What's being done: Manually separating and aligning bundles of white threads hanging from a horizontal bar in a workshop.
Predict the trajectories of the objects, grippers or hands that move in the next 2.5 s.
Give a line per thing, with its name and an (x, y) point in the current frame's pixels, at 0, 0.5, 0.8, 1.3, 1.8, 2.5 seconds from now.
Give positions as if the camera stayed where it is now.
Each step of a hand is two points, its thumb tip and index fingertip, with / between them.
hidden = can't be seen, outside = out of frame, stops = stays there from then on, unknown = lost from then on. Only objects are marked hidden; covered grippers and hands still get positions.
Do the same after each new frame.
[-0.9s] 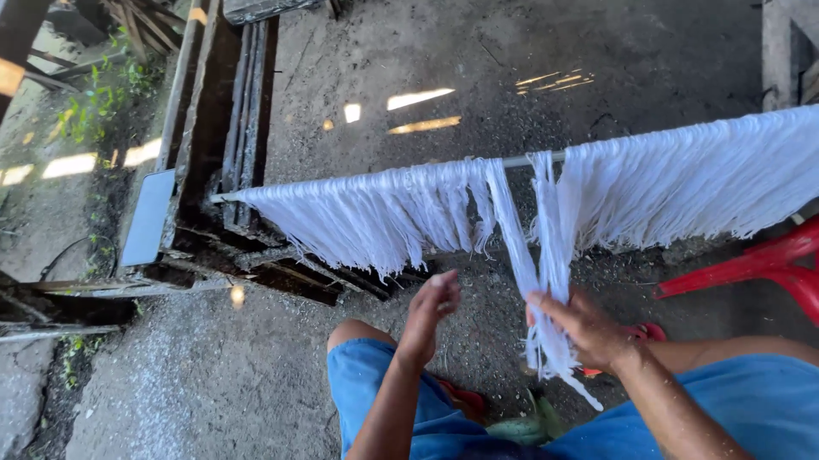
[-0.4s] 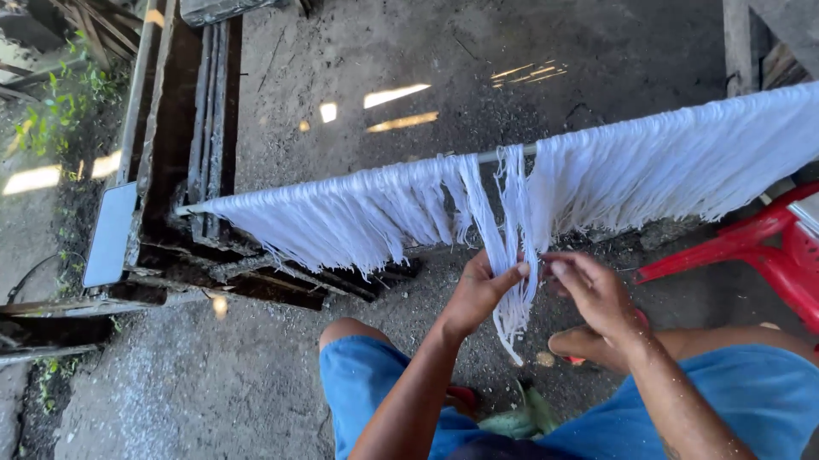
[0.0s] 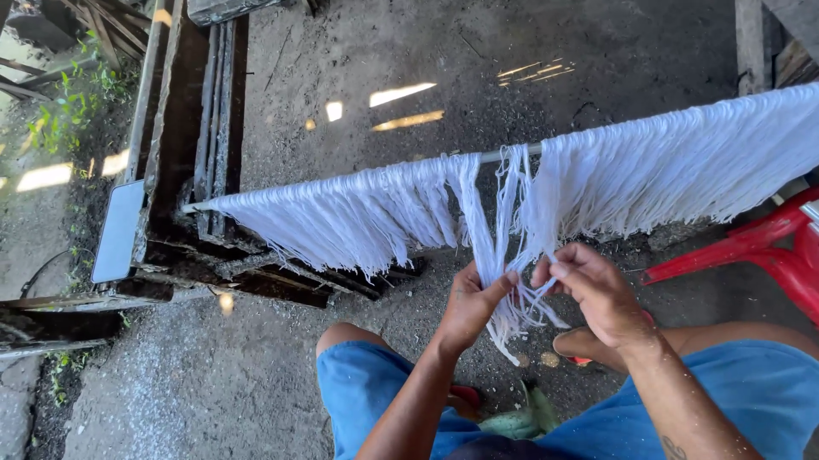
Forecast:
bundle of white threads: (495, 245) (498, 247) (473, 246) (456, 236) (515, 232) (485, 236)
thin strand of white thread: hidden (539, 256) (586, 214) (587, 205) hidden hidden
left hand: (521, 275)/(516, 276) (514, 272)/(526, 280) (484, 282)/(477, 294) (456, 277)/(456, 295) (541, 267)/(543, 272) (504, 276)/(504, 284)
right hand: (550, 265)/(546, 267) (545, 271)/(534, 276) (611, 240)/(603, 257) (621, 252)/(617, 262) (519, 357)/(518, 371) (565, 257)/(557, 255)

